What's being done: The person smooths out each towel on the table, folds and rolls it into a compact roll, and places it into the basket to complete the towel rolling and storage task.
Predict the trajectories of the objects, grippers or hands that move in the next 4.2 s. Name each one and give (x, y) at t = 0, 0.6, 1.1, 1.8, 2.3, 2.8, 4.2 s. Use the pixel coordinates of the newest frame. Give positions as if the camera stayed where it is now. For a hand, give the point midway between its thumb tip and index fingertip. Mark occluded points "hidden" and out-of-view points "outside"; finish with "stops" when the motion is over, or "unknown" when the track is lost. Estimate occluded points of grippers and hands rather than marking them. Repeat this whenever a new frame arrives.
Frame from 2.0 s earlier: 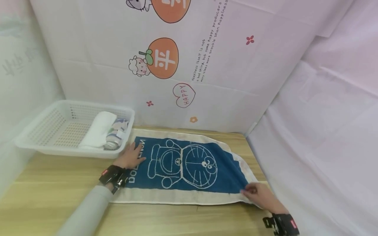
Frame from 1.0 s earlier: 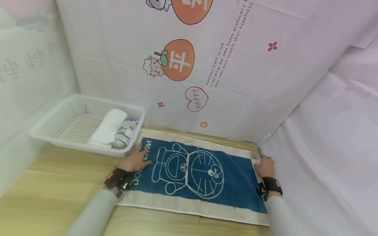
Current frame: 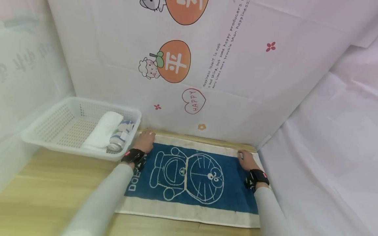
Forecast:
blue and white Doraemon towel: (189, 177) (189, 178) (190, 179) (190, 188) (191, 192) (192, 188) (193, 183)
left hand: (157, 140) (156, 141) (151, 141) (138, 164) (126, 192) (124, 195) (141, 172)
right hand: (241, 155) (240, 160) (249, 173) (263, 194) (271, 209) (265, 211) (256, 186)

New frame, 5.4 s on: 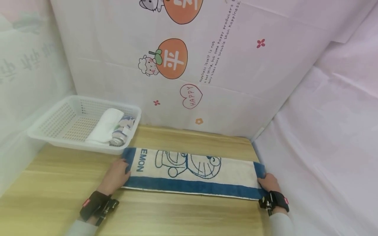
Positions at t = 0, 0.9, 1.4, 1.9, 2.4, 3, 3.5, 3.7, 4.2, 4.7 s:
blue and white Doraemon towel: (193, 173) (206, 178) (199, 176) (186, 176) (182, 172) (171, 172) (168, 173) (167, 173) (167, 173) (165, 176)
left hand: (132, 170) (144, 174) (168, 163) (183, 154) (173, 166) (140, 165) (135, 165) (136, 168) (144, 186) (143, 194)
right hand: (265, 181) (286, 175) (249, 152) (198, 149) (167, 168) (186, 167) (189, 172) (190, 175) (188, 188) (188, 187)

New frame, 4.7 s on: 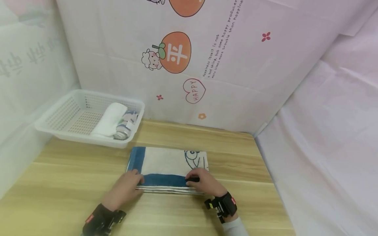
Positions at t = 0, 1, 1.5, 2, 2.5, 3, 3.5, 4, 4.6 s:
blue and white Doraemon towel: (168, 170) (183, 155) (179, 153) (178, 150) (178, 149) (178, 150) (180, 155) stops
left hand: (147, 187) (170, 143) (173, 153) (180, 173) (176, 166) (176, 167) (175, 174) stops
right hand: (191, 181) (198, 187) (184, 184) (182, 176) (184, 169) (185, 171) (182, 171) (185, 179) (182, 174)

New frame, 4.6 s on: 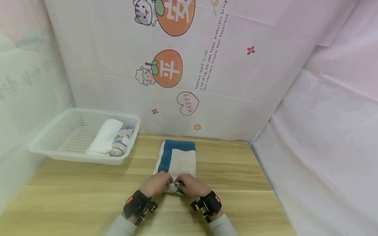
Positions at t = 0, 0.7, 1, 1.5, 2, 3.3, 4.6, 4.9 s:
blue and white Doraemon towel: (177, 165) (176, 164) (178, 166) (177, 166) (174, 169) (172, 177) stops
left hand: (173, 185) (176, 179) (175, 179) (176, 179) (176, 179) (174, 174) (175, 175) (173, 178)
right hand: (179, 186) (180, 184) (179, 181) (182, 182) (177, 179) (179, 180) (176, 174) (179, 177)

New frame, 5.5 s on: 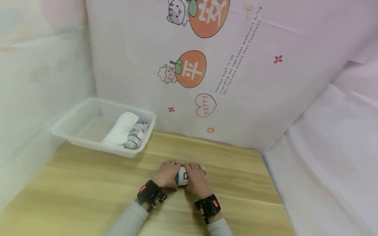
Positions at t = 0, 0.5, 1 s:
blue and white Doraemon towel: (184, 176) (178, 170) hidden
left hand: (184, 178) (176, 174) unknown
right hand: (188, 175) (180, 167) unknown

